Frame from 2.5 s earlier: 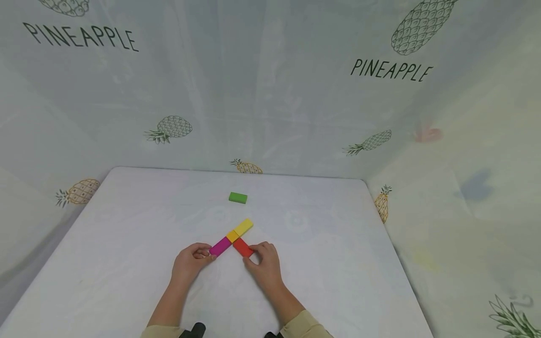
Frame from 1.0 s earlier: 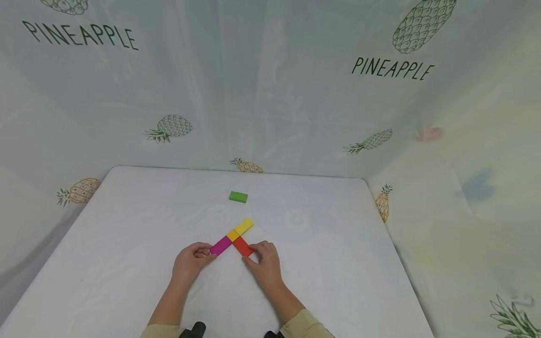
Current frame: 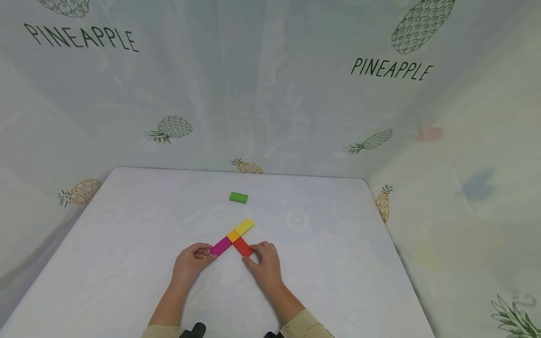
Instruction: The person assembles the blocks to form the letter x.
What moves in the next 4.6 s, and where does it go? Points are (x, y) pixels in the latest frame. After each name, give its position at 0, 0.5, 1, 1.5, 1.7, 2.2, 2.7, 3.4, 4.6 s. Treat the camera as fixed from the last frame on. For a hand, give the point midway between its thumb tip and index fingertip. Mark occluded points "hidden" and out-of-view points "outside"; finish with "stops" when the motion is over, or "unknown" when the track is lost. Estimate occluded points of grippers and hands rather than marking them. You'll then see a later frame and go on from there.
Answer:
left hand: (212, 256) (212, 245) (225, 230) (233, 216) (235, 211) (239, 206) (241, 204) stops

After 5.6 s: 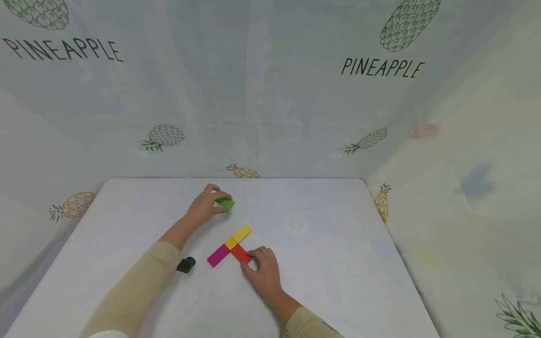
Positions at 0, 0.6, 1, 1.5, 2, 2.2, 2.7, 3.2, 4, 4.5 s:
green rectangular block: (226, 202) (222, 216) (221, 224) (220, 230) stops
left hand: (229, 208) (226, 222) (224, 230) (223, 237) (223, 240) (223, 240) (224, 241) (224, 237) (217, 231) (215, 230)

